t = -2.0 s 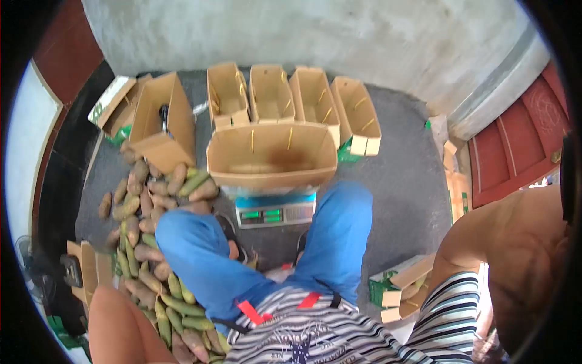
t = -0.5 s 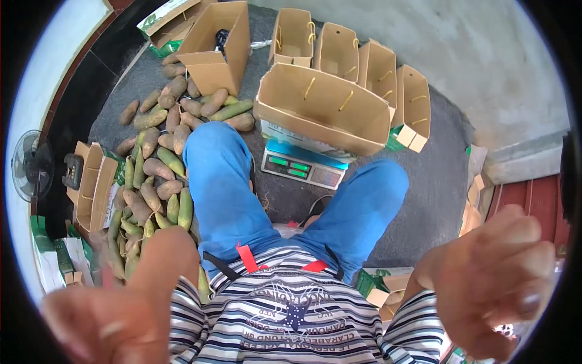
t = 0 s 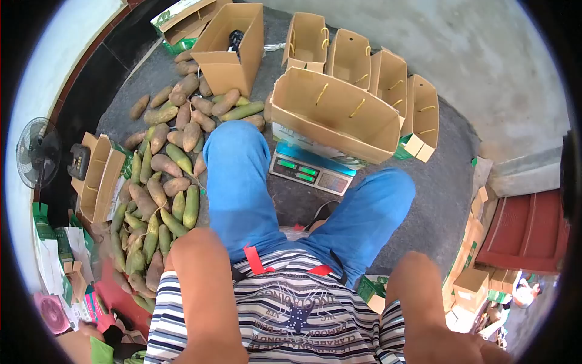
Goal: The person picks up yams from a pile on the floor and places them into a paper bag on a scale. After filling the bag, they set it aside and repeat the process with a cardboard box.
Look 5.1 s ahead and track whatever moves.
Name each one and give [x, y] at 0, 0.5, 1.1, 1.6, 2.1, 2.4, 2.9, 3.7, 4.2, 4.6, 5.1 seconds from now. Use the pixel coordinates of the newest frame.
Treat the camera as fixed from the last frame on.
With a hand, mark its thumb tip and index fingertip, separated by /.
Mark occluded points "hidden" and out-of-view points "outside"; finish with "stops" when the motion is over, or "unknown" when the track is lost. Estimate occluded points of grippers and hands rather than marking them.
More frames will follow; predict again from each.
reddish-brown yam: hidden hidden hidden hidden [158, 267] [157, 263] [176, 161] hidden hidden hidden hidden
plump brown yam: hidden hidden hidden [184, 271] [184, 271] [184, 271] [184, 271] [184, 271] [184, 271] [193, 271] [193, 233]

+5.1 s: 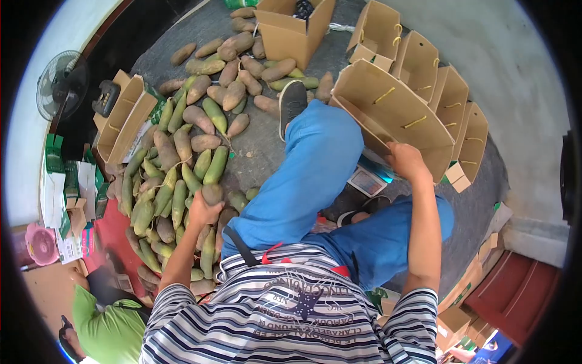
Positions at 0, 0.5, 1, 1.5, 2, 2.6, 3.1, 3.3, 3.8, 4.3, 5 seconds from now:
plump brown yam: [212, 197] [362, 56] [373, 124] stops
green yam with a yellowish tip: [166, 191] [166, 191] [166, 191] [166, 191] [166, 191] [162, 190] [210, 115] [281, 63] [170, 181] stops
short green yam: [201, 210] [201, 210] [201, 210] [201, 210] [201, 210] [201, 210] [201, 210] [201, 210] [202, 210] [202, 210] [214, 131]
left hand: [223, 205]/[203, 189] [378, 89]/[351, 35] [365, 105]/[363, 84] [197, 219]/[189, 214] [148, 209]/[141, 196] [176, 221]/[172, 208] [214, 126]/[199, 108] [283, 76]/[269, 54] [219, 174]/[210, 166] [201, 205]/[185, 208] [224, 135]/[209, 126]

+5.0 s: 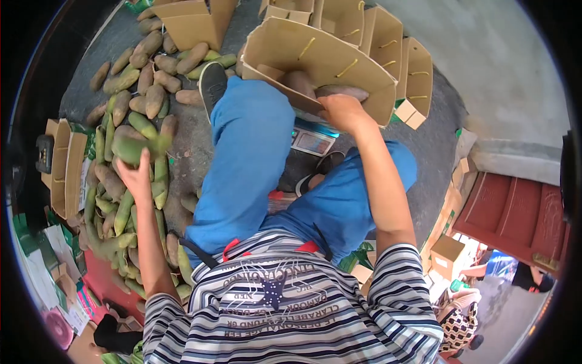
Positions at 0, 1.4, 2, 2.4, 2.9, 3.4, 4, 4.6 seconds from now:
short green yam: [138, 148] [313, 87] stops
brownish-green yam: [190, 234] [190, 234] [187, 226] [176, 208] [197, 67] [288, 67] stops
left hand: [145, 150]/[130, 147] [192, 251]/[179, 237] [189, 243]/[178, 240] [177, 219]/[165, 209] [189, 96]/[171, 71] [192, 139]/[184, 128] [173, 218]/[162, 217] [182, 201]/[172, 196]

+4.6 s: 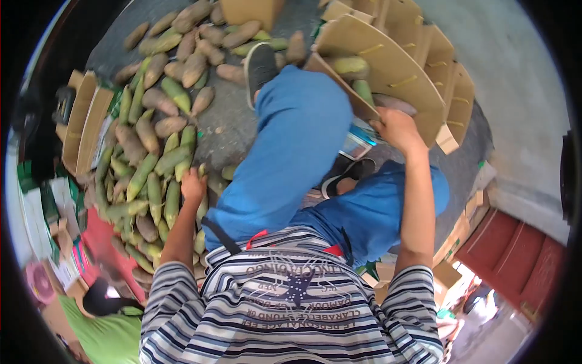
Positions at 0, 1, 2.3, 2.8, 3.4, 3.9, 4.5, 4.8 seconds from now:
long green yam: [201, 191] [347, 103] stops
curved green yam: [173, 159] hidden [153, 127] [340, 62] [345, 82] stops
left hand: [205, 177]/[195, 171] [278, 56]/[273, 41] [172, 126]/[155, 117] [348, 71]/[348, 45] [340, 103]/[339, 87] [329, 96]/[330, 81] [233, 89]/[233, 79] [387, 53]/[380, 32]
right hand: [374, 124]/[378, 117] [374, 125]/[379, 120] [371, 127]/[375, 122] [371, 127]/[375, 123] [396, 110]/[400, 114] [387, 112]/[394, 121] [386, 115]/[392, 122] [418, 96]/[417, 99]

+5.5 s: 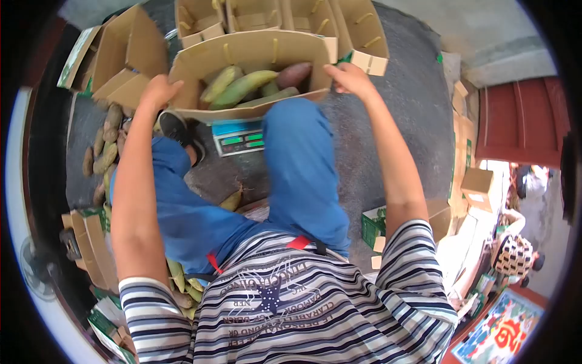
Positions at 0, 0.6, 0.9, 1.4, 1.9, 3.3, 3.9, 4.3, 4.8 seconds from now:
cardboard box with yellow rope handles: [250, 77] [275, 73] [369, 115] [414, 189] stops
cardboard box with yellow rope handles: [362, 32] [362, 32] [362, 32] [362, 32] [362, 41] [403, 97] [238, 62] [251, 76] [230, 81]
left hand: [181, 81]/[168, 91] [209, 55]/[201, 61] [338, 100]/[324, 108] [386, 161]/[372, 160] [205, 102]/[195, 98] [207, 125]/[194, 117] [196, 137]/[181, 133] [168, 115]/[157, 109] [192, 192]/[191, 190]
right hand: [326, 67]/[337, 84] [354, 91]/[356, 93] [430, 135]/[431, 138] [451, 150]/[449, 155] [372, 67]/[375, 57] [406, 110]/[411, 110] [260, 80]/[265, 69] [263, 111]/[265, 100] [259, 109]/[259, 98]

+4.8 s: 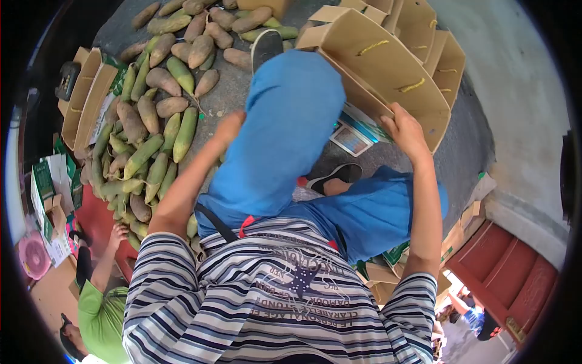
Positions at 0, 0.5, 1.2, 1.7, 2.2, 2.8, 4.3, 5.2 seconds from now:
stubby tan yam: hidden hidden [234, 166] [237, 167] [219, 109] [243, 115] stops
yellow-green yam: hidden hidden [212, 168] [212, 168] [212, 168] [221, 175] [335, 44] [335, 44]
left hand: [245, 123]/[243, 120] [249, 157]/[246, 152] [234, 148]/[230, 133] [250, 168]/[246, 157] [219, 111]/[206, 93] [221, 177]/[222, 166] [265, 155]/[262, 149] [237, 158]/[231, 139]

